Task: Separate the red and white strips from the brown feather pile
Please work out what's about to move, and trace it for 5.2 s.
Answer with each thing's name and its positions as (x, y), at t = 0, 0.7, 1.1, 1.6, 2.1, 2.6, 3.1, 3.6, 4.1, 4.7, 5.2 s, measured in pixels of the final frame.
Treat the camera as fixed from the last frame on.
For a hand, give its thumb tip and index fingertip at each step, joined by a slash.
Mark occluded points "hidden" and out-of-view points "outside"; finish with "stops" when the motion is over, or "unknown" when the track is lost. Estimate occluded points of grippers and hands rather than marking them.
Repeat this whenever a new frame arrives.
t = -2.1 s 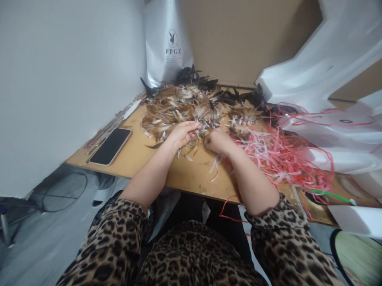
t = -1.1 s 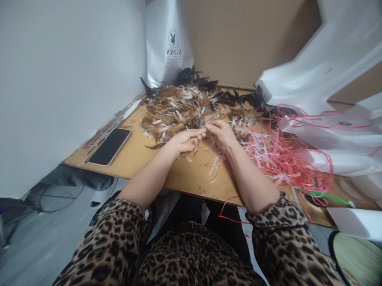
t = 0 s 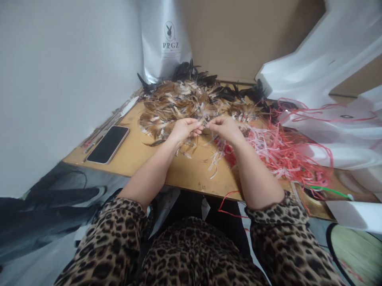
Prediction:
small bunch of brown feathers: (204, 114) (201, 110) (204, 114) (205, 115) (205, 113) (205, 113) (204, 113) (201, 107) (204, 109) (202, 108) (184, 97)
left hand: (202, 124)/(201, 125) (197, 121)/(198, 120) (201, 128)/(206, 125) (202, 129)/(207, 125) (203, 128)/(205, 126) (205, 127)/(207, 128) (204, 124)/(204, 126) (200, 119)/(200, 121) (202, 121)/(202, 122) (201, 121)/(201, 122) (185, 107)/(185, 107)
right hand: (205, 127)/(207, 128) (207, 127)/(209, 128) (209, 118)/(210, 119) (208, 118)/(210, 119) (208, 118)/(209, 120) (204, 122)/(206, 124) (203, 121)/(203, 122) (210, 158)/(209, 156) (203, 156)/(202, 157) (212, 143)/(212, 143) (186, 151)/(183, 151)

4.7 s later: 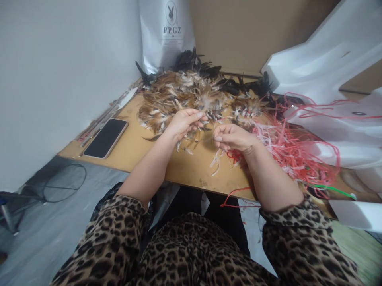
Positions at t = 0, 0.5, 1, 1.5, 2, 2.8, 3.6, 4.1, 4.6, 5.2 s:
small bunch of brown feathers: (207, 101) (186, 88) (187, 88) (201, 104) (204, 110) (204, 104) stops
left hand: (205, 115)/(205, 116) (187, 100)/(188, 100) (188, 102)/(189, 103) (202, 117)/(202, 120) (205, 124)/(204, 126) (201, 118)/(200, 120) stops
right hand: (216, 139)/(216, 139) (188, 147)/(185, 147) (186, 133)/(187, 134) (204, 125)/(206, 127) (206, 123)/(210, 126) (212, 122)/(209, 122) (203, 126)/(204, 125) (202, 126)/(205, 125) (200, 124)/(201, 122) (210, 114)/(213, 115)

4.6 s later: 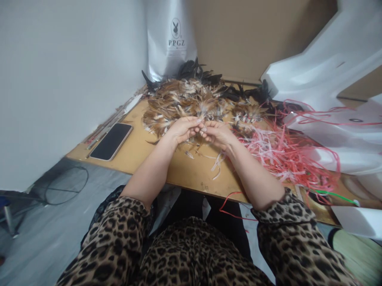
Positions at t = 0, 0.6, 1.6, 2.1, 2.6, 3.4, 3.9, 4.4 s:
small bunch of brown feathers: (206, 110) (206, 111) (205, 112) (206, 114) (208, 115) (208, 114) (209, 112) (196, 98)
left hand: (202, 121)/(201, 124) (204, 123)/(203, 124) (201, 124)/(201, 123) (204, 126)/(204, 126) (206, 126)/(206, 128) (208, 126)/(207, 128) (209, 126)/(210, 126) (194, 109)/(194, 111)
right hand: (202, 129)/(202, 127) (212, 119)/(214, 121) (209, 119)/(213, 122) (206, 120)/(209, 124) (207, 119)/(212, 126) (207, 120)/(210, 124) (207, 120)/(211, 124) (199, 131)/(199, 132)

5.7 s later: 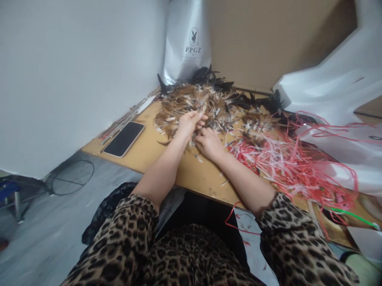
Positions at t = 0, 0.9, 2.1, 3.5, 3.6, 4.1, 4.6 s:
small bunch of brown feathers: (205, 102) (204, 103) (203, 104) (213, 115) (214, 114) (217, 115) (219, 115)
left hand: (204, 112)/(203, 114) (203, 114)/(202, 117) (203, 112)/(203, 114) (210, 125)/(209, 125) (210, 125)/(209, 125) (215, 126)/(213, 127) (217, 126)/(215, 128)
right hand: (196, 140)/(195, 141) (240, 115)/(237, 119) (211, 129)/(212, 131) (214, 124)/(214, 126) (213, 124)/(214, 126) (216, 125)/(217, 125) (218, 122)/(220, 126)

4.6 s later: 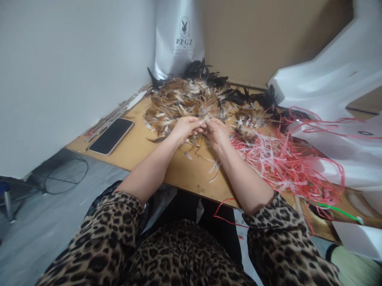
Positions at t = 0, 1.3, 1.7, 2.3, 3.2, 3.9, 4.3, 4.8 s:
small bunch of brown feathers: (208, 110) (208, 111) (208, 111) (207, 111) (199, 105) (205, 112) stops
left hand: (206, 122)/(204, 124) (206, 123)/(204, 128) (204, 122)/(203, 125) (204, 123)/(203, 125) (200, 116)/(198, 119) (202, 122)/(202, 122) stops
right hand: (206, 118)/(209, 122) (207, 119)/(211, 125) (207, 119)/(209, 121) (204, 120)/(207, 122) (202, 129)/(203, 131) (213, 122)/(212, 121) (213, 117)/(212, 121) (209, 116)/(215, 124)

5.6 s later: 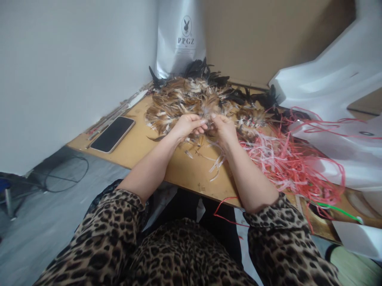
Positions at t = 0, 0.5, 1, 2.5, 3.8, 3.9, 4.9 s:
small bunch of brown feathers: (208, 110) (198, 101) (201, 104) (207, 105) (205, 105) (205, 106) (205, 108)
left hand: (207, 121)/(205, 125) (200, 111)/(198, 116) (200, 114)/(199, 117) (205, 118)/(203, 121) (203, 117)/(199, 120) (204, 118)/(201, 121) (204, 120)/(204, 120)
right hand: (212, 114)/(211, 121) (207, 131)/(204, 128) (212, 117)/(214, 119) (216, 114)/(218, 115) (216, 113)/(218, 113) (217, 113)/(219, 114) (210, 116)/(212, 120)

